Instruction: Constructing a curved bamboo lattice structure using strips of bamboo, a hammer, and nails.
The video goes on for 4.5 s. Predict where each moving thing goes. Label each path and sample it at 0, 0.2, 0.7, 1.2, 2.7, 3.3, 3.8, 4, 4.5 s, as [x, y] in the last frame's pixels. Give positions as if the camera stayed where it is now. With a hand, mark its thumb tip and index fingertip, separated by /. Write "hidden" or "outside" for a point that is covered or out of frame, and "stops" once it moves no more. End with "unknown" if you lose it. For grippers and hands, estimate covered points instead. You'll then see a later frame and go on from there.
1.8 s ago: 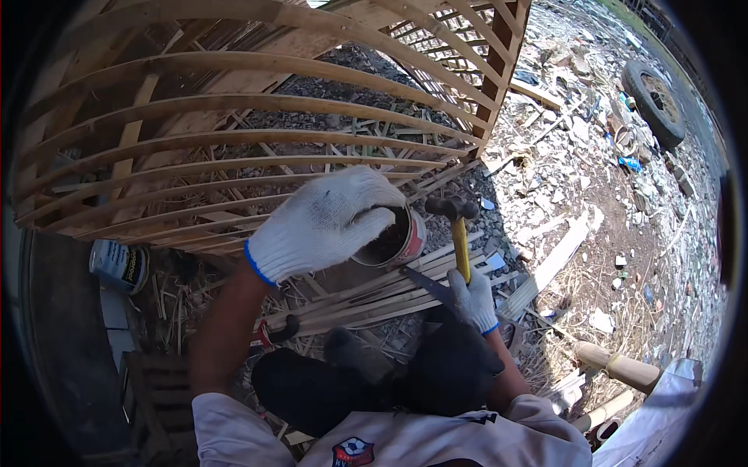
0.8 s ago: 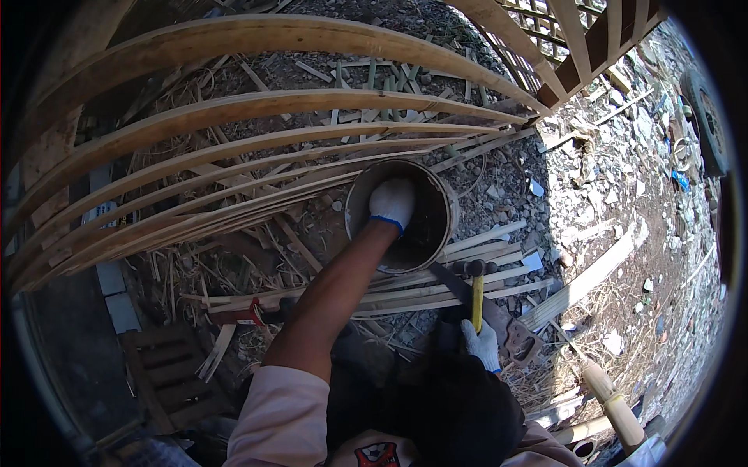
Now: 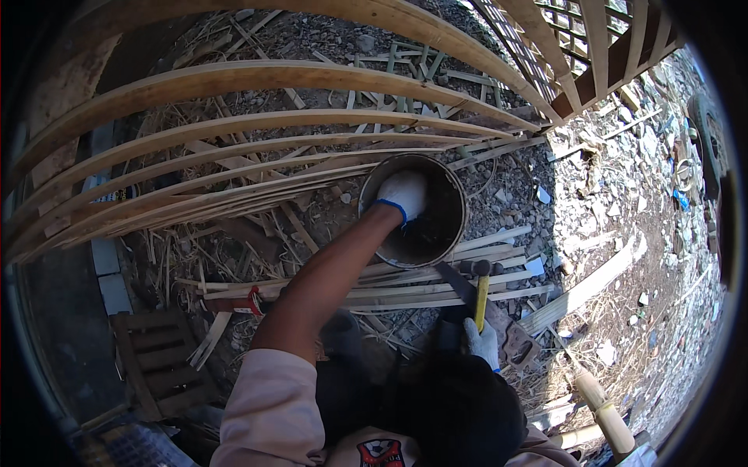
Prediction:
left hand: [422, 192]/[416, 192] [428, 193]/[425, 198] [417, 205]/[414, 205] [404, 195]/[404, 194] [434, 220]/[421, 201] [421, 221]/[417, 216] [411, 191]/[407, 197] [408, 193]/[406, 197] [408, 202]/[410, 194]

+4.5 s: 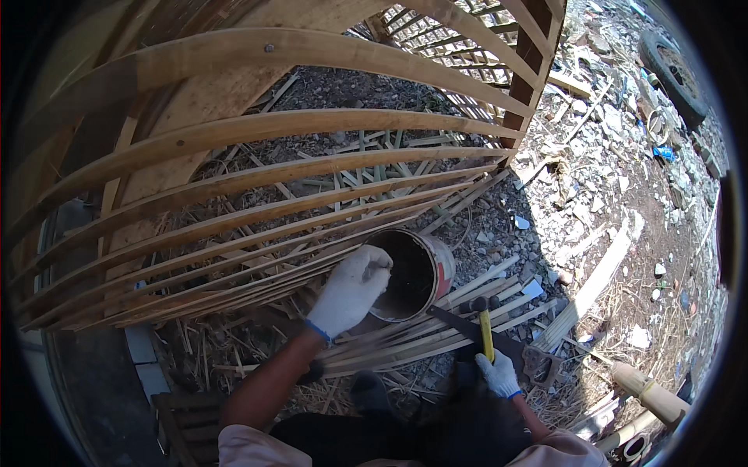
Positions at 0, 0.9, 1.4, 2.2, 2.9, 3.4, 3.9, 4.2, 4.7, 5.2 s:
yellow-handled hammer: [486, 334] [519, 74] hidden hidden hidden hidden hidden hidden hidden hidden
right hand: [479, 358]/[483, 362] [484, 154]/[477, 131] unknown

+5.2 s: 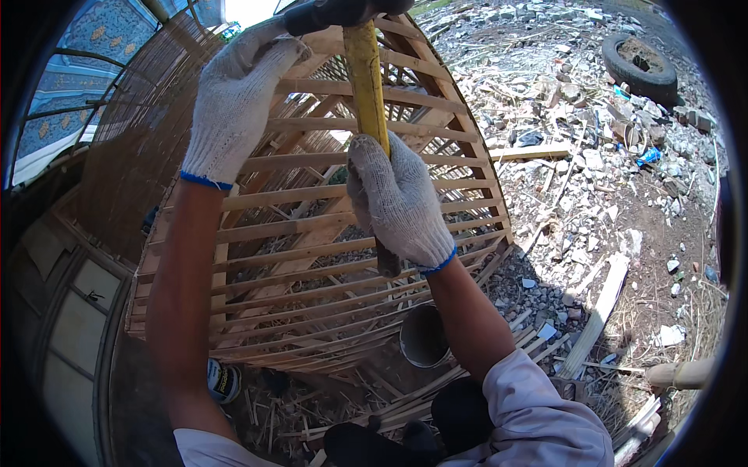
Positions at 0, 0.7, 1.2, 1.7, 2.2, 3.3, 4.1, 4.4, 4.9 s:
yellow-handled hammer: [367, 93] [411, 86] [415, 85] [429, 89] [411, 80] [386, 102] [385, 100] [385, 96] [379, 89]
small metal nails: hidden [325, 81] [328, 104] hidden hidden hidden hidden hidden hidden
left hand: [290, 48]/[294, 28] [331, 99]/[332, 63] [337, 120]/[331, 76] [325, 111]/[322, 70] [297, 55]/[293, 34] [303, 35]/[297, 33] [306, 34]/[303, 33] stops
right hand: [355, 146]/[348, 163] [349, 104]/[342, 95] [345, 102]/[340, 99] [362, 100]/[357, 91] [351, 101]/[348, 89] [374, 142]/[370, 146] [377, 138]/[369, 150] [374, 132]/[368, 147] [359, 125]/[369, 135]

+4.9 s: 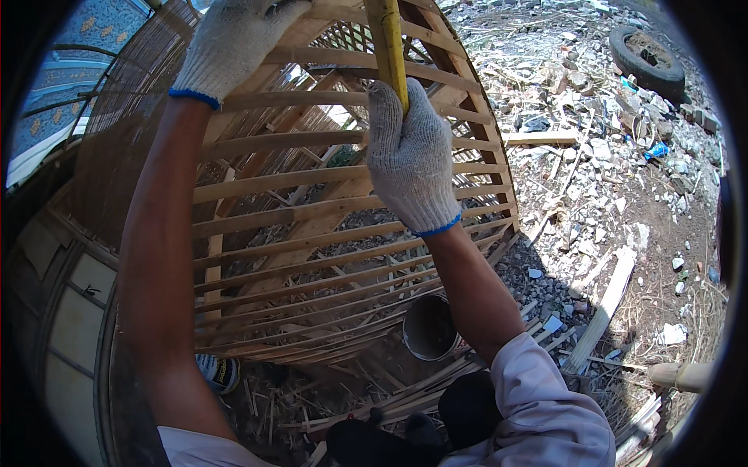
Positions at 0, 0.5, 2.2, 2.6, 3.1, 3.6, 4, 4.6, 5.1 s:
yellow-handled hammer: [389, 56] [402, 58] [470, 53] [392, 40] [485, 148] [474, 399] [452, 405] [456, 400] [456, 400]
red and white nail bucket: [432, 328] [432, 328] [432, 328] [432, 328] [432, 328] [432, 328] [432, 328] [479, 313] [559, 290]
left hand: [305, 1]/outside [305, 1]/outside outside outside [250, 93]/[244, 60] [294, 295]/[272, 283] [281, 275]/[263, 269] [278, 275]/[261, 270] [250, 271]/[254, 273]
right hand: [366, 96]/[376, 108] [380, 102]/[386, 111] [401, 86]/[393, 104] [374, 87]/[379, 102] [474, 195]/[471, 210] [493, 398]/[494, 388] [466, 393]/[469, 381] [523, 313]/[519, 314] [580, 294]/[576, 304]

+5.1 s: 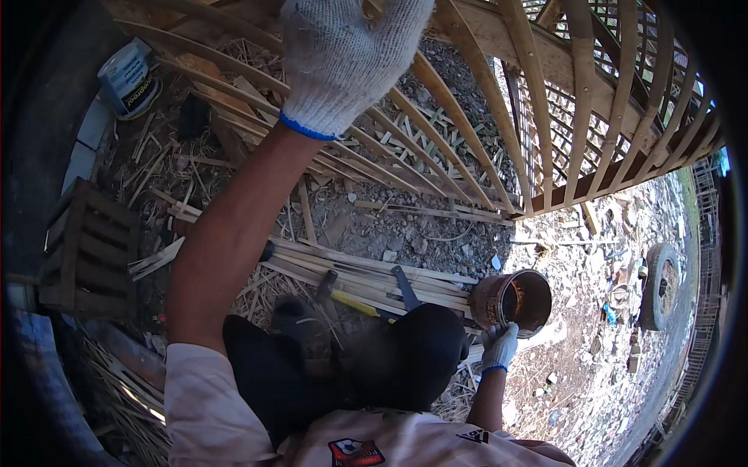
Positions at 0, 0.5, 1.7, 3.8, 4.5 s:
long thin bamboo strip: hidden hidden hidden [361, 263] [336, 236]
left hand: outside outside/[428, 0] [492, 24]/[484, 29] [341, 250]/[342, 241] [291, 232]/[298, 219]
right hand: [513, 320]/[502, 321] [454, 321]/[449, 320] outside [573, 99]/[520, 90] [380, 251]/[383, 242]

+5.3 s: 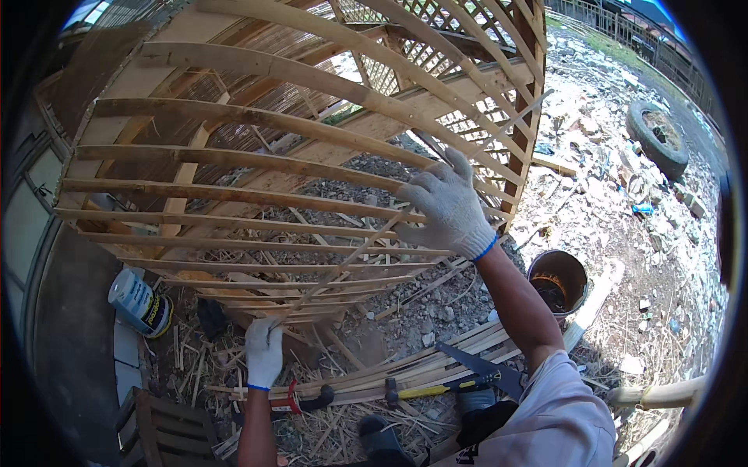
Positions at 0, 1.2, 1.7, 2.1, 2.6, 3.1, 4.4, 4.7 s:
long thin bamboo strip: [392, 224] [403, 188] [420, 200] [406, 199] [386, 179] [383, 169] [406, 164] [408, 169]
left hand: [278, 330]/[276, 321] [322, 307]/[324, 301] [331, 314]/[332, 305] [334, 303]/[332, 295] [329, 300]/[327, 294] [321, 334]/[318, 333] [332, 325]/[333, 326] [328, 324]/[329, 324]
right hand: [401, 223]/[401, 194] [432, 159]/[435, 134] [453, 169]/[447, 154] [464, 128]/[456, 115] [421, 114]/[412, 97] [436, 63]/[426, 47] [440, 82]/[435, 71] [449, 69]/[432, 66]

